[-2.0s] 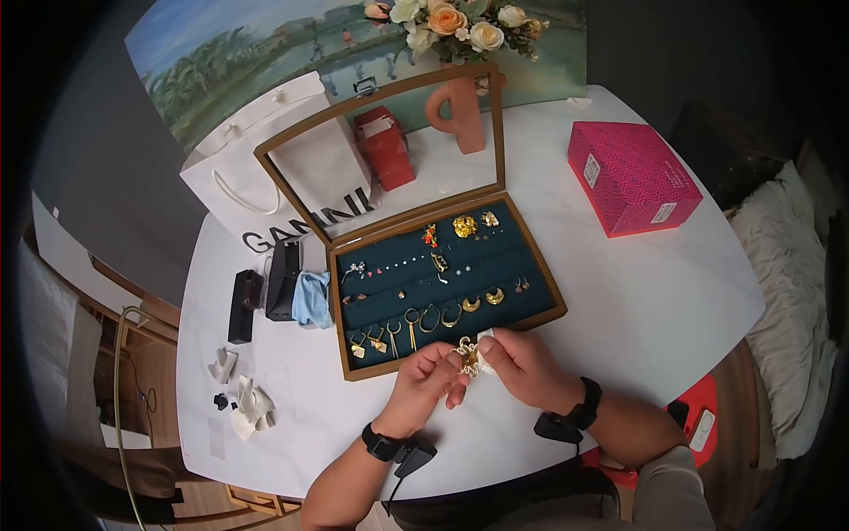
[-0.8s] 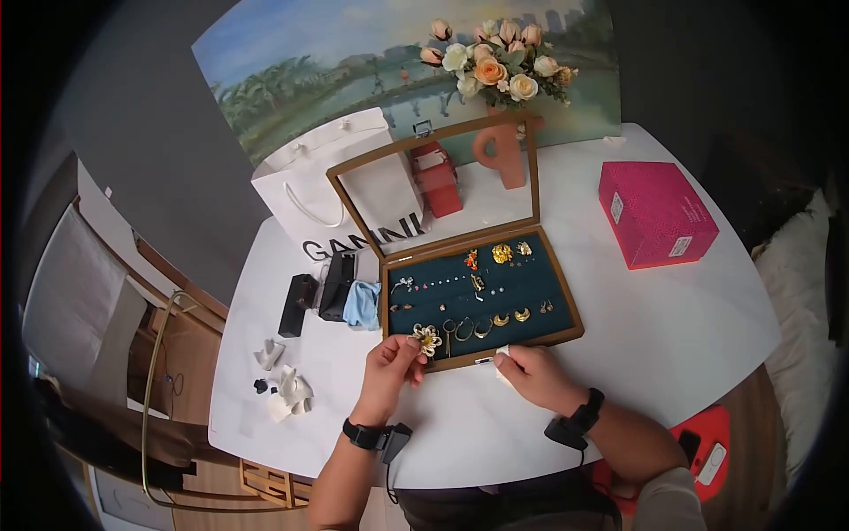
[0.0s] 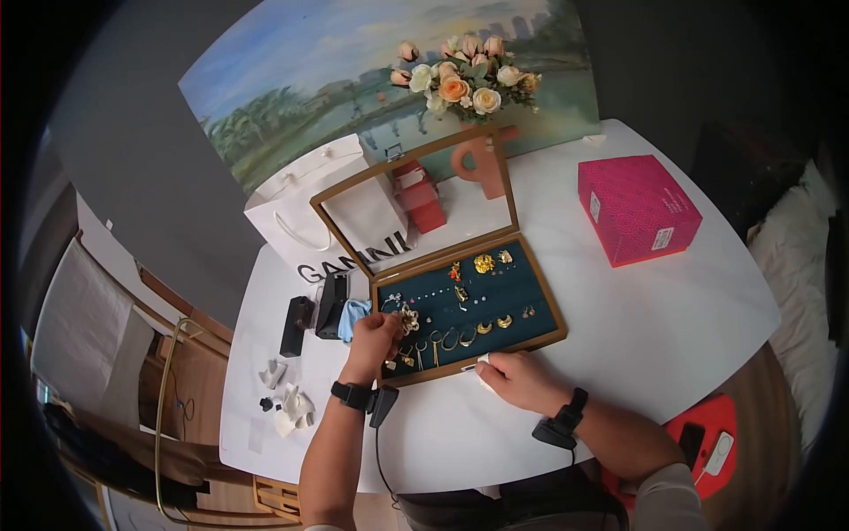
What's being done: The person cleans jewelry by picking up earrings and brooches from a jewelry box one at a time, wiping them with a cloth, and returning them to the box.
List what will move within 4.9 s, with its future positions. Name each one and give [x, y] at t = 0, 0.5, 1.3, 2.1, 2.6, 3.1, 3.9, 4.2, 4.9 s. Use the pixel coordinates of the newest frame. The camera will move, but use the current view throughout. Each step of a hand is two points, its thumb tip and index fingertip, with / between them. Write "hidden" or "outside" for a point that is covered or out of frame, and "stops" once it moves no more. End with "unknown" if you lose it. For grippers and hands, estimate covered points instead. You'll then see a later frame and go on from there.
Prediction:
gold and pearl flower brooch: [407, 320] [411, 282] [418, 287] stops
silver crystal brooch: [394, 300] [394, 299] [394, 298] [397, 290] [470, 380] [468, 383] [470, 385] [468, 387] [468, 376]
left hand: [396, 313]/[400, 329] [404, 279]/[407, 290] [387, 298]/[381, 291] [394, 298]/[392, 302] [459, 387]/[455, 384] [459, 389]/[453, 386] [458, 386]/[455, 388] [459, 384]/[455, 384] [456, 380]/[459, 384]

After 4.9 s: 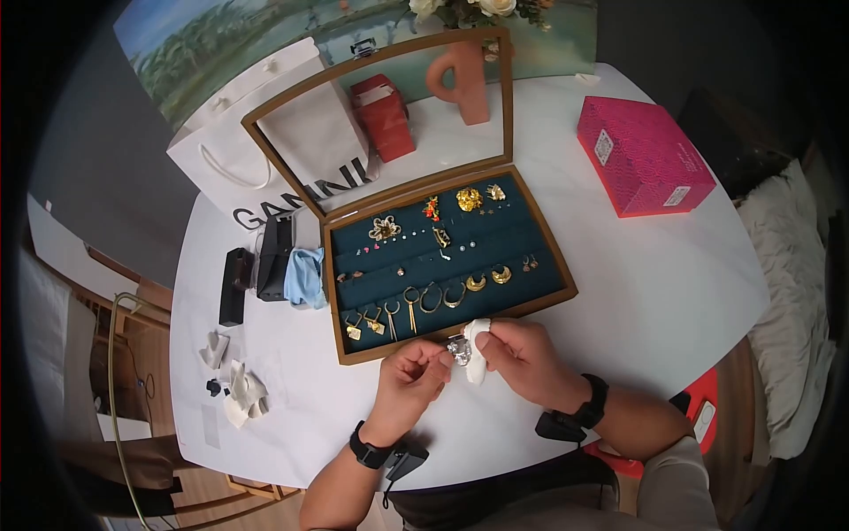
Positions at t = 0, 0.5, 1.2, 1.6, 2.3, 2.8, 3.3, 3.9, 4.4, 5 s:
white polishing cloth: [476, 348] [460, 354] [458, 365] [465, 365] [471, 363] [458, 364] [459, 365] [464, 369] [474, 346] [460, 360]
left hand: [447, 358]/[451, 362] [446, 356]/[449, 361] [461, 369]/[458, 376] [448, 360]/[448, 360] [453, 362]/[454, 364] [459, 371]/[462, 371] [459, 372]/[462, 372] [457, 370]/[462, 377] [447, 362]/[454, 371] [449, 359]/[453, 368]
right hand: [479, 344]/[481, 352] [466, 361]/[465, 357] [464, 363]/[462, 350] [470, 356]/[464, 348] [471, 351]/[472, 343] [466, 363]/[460, 350] [468, 362]/[484, 356] [465, 363]/[477, 366] [483, 329]/[485, 349] [466, 361]/[473, 366]

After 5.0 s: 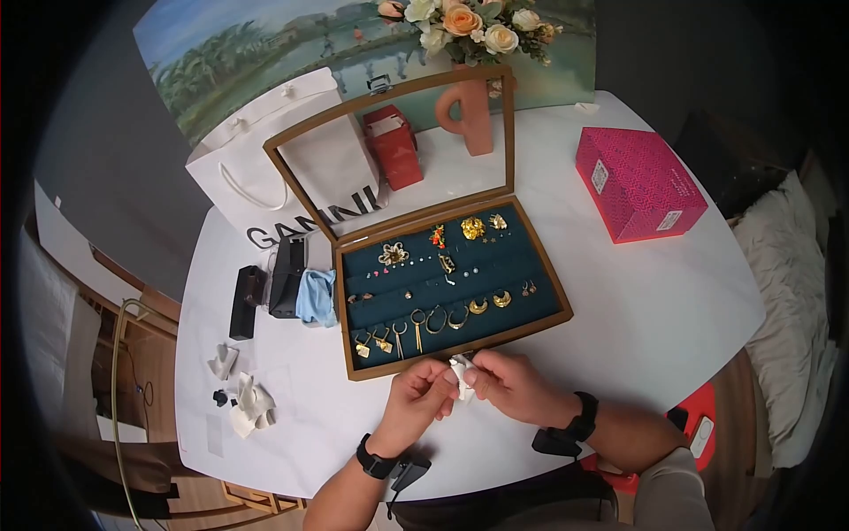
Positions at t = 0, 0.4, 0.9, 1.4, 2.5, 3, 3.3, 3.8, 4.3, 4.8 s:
white polishing cloth: [463, 376] [472, 353] [467, 364] [463, 374] [471, 371] [463, 379] [464, 383] [469, 372] [467, 380] [463, 386]
right hand: [469, 377]/[474, 381] [483, 352]/[480, 365] [473, 365]/[476, 372] [469, 373]/[472, 379] [476, 360]/[475, 374] [469, 370]/[473, 387] [466, 378]/[470, 389] [476, 359]/[472, 373] [470, 368]/[472, 382] [468, 377]/[473, 390]

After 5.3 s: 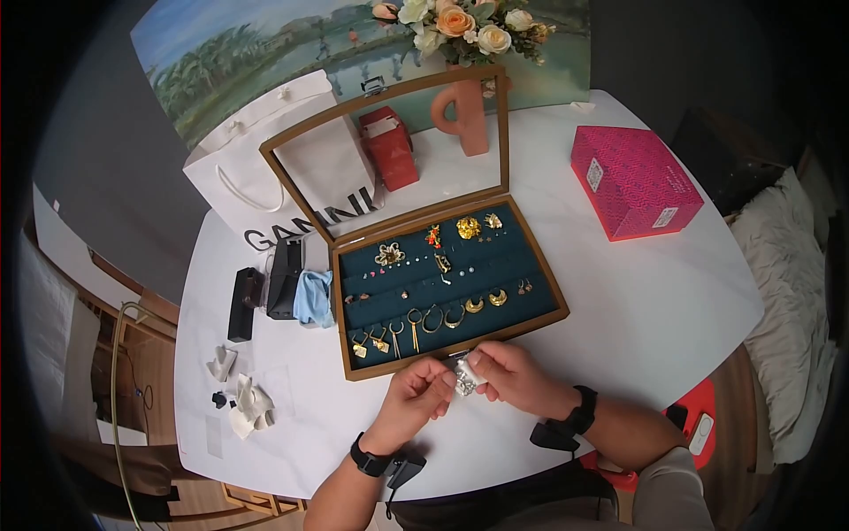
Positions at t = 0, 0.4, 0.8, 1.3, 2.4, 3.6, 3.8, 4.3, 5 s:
silver crystal brooch: [464, 384] [468, 394] hidden hidden [450, 363] [471, 390] [460, 387] [466, 380] [454, 375]
right hand: [472, 358]/[472, 375] [472, 374]/[466, 382] [467, 376]/[472, 387] [464, 378]/[468, 389] [464, 374]/[465, 387] [474, 368]/[468, 367] [471, 379]/[466, 380] [476, 361]/[472, 376] [463, 375]/[462, 380]

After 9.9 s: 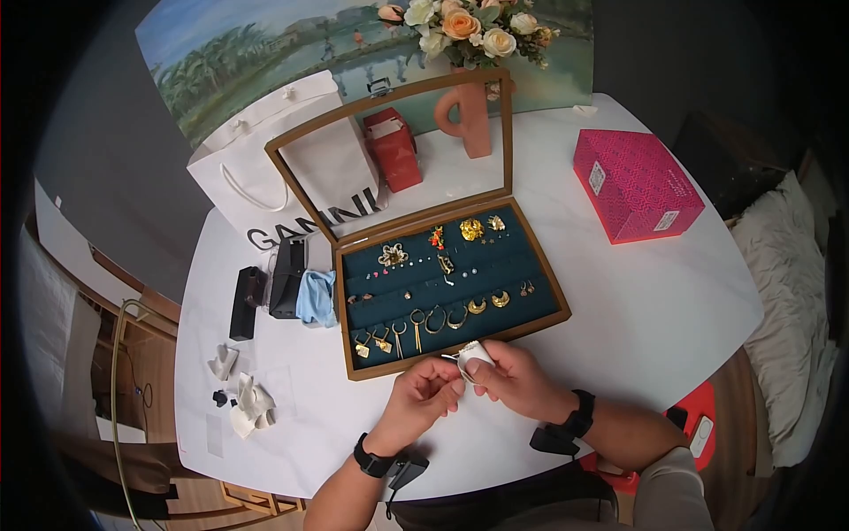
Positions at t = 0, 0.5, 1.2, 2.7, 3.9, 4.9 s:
silver crystal brooch: [466, 376] [456, 370] [469, 388] [368, 258] [365, 266] [365, 266]
orange and gold brooch: [436, 238] [436, 238] [436, 238] [436, 238] hidden [444, 363]
white polishing cloth: [474, 360] [464, 377] [474, 359] [470, 368] [473, 368] [485, 357]
left hand: [458, 385]/[460, 378] [448, 379]/[452, 376] [460, 389]/[461, 387] [361, 262]/[355, 257] [445, 237]/[430, 230] [455, 366]/[456, 378]
right hand: [471, 368]/[467, 371] [466, 379]/[469, 384] [473, 365]/[475, 368] [471, 373]/[473, 375] [471, 375]/[482, 376] [497, 341]/[477, 368]

